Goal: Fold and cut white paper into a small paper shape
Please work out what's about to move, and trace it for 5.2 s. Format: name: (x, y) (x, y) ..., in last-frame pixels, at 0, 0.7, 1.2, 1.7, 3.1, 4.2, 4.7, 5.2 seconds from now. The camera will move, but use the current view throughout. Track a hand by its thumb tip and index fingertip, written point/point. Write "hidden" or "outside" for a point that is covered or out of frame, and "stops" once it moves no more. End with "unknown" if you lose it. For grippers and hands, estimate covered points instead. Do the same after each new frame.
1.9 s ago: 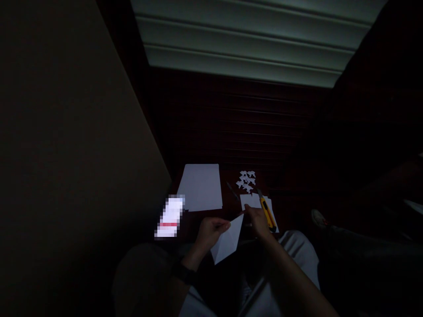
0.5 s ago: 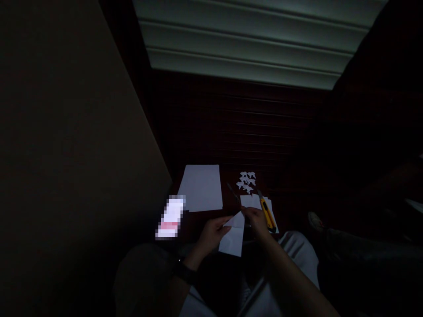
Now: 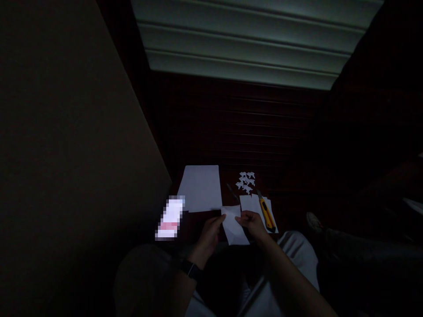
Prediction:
small folded white paper: (233, 225) (225, 221) (227, 230) (228, 224) (228, 215) (225, 210) (229, 218) (228, 224)
left hand: (226, 217)/(230, 219) (221, 211)/(221, 211) (223, 213)/(223, 214) (223, 213)/(223, 213) (223, 212)/(223, 211) (220, 211)/(220, 210) (225, 213)/(224, 212) (226, 215)/(226, 212)
right hand: (238, 219)/(239, 220) (234, 215)/(233, 213) (232, 216)/(232, 221) (234, 213)/(234, 221) (236, 215)/(236, 211) (242, 204)/(239, 202) (236, 211)/(234, 211) (234, 213)/(236, 204)

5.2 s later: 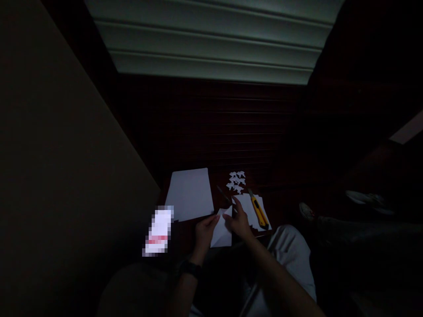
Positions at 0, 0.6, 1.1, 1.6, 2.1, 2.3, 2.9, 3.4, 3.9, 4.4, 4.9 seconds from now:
right hand: (226, 215)/(227, 206) (228, 214)/(224, 212) (230, 217)/(231, 202) (223, 218)/(222, 215) (231, 213)/(229, 212) (227, 217)/(226, 214) (225, 216)/(224, 216) (224, 221)/(221, 213) (227, 221)/(224, 216) (224, 226)/(220, 222) (224, 226)/(219, 221)

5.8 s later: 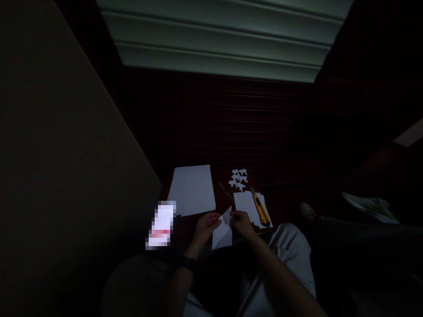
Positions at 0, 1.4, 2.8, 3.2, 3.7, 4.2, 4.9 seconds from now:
small folded white paper: (223, 231) (221, 227) (217, 236) (217, 236) (219, 238) (219, 238) (226, 234)

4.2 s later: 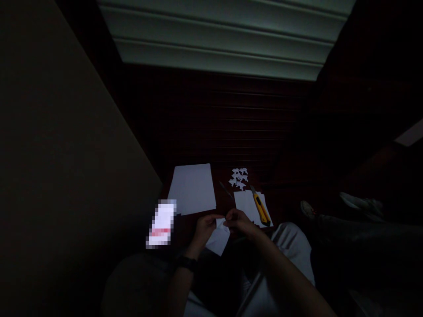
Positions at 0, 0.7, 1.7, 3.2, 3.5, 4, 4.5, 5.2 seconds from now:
small folded white paper: (219, 237) (226, 232) (227, 230) (225, 233) (226, 234) (225, 238) (226, 232) (225, 232)
right hand: (225, 223)/(228, 219) (230, 216)/(231, 216) (229, 215)/(231, 214) (226, 224)/(228, 220) (227, 224)/(229, 221) (226, 229)/(229, 224) (229, 223)/(231, 221) (227, 222)/(233, 224)

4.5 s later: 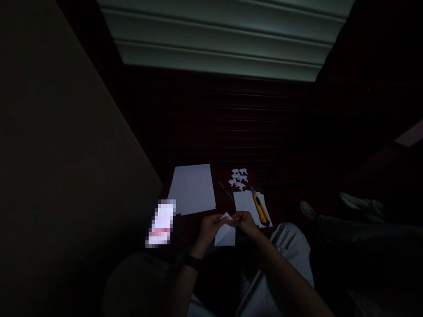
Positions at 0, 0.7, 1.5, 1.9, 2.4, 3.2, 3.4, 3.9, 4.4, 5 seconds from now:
small folded white paper: (225, 232) (225, 232) (226, 232) (226, 234) (225, 229) (226, 225) (225, 225) (223, 215) (228, 213) (229, 229)
left hand: (226, 218)/(227, 218) (223, 219)/(224, 217) (223, 220)/(224, 218) (224, 221)/(224, 220) (222, 218)/(222, 216) (223, 220)/(222, 210) (221, 216)/(222, 213) (220, 215)/(220, 208) (210, 211)/(209, 204) (217, 221)/(221, 214)
right hand: (229, 223)/(231, 221) (227, 222)/(233, 224) (225, 222)/(231, 225) (227, 218)/(231, 220) (228, 217)/(229, 216) (230, 215)/(228, 216) (230, 216)/(228, 218) (230, 212)/(228, 217) (234, 210)/(234, 211) (229, 220)/(230, 214)

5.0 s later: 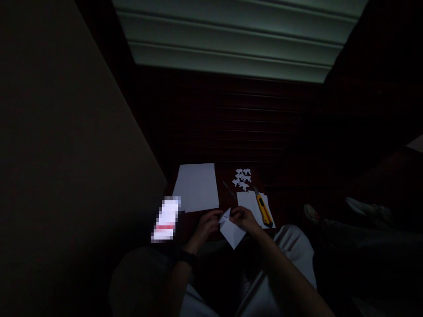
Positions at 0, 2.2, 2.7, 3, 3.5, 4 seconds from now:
small folded white paper: (231, 229) (227, 216) (229, 218) (229, 222) (228, 217) (229, 224)
right hand: (231, 219)/(233, 214) (231, 217)/(238, 200) (231, 219)/(237, 202) (232, 216)/(232, 210) (233, 214)/(232, 213) (236, 220)/(232, 217)

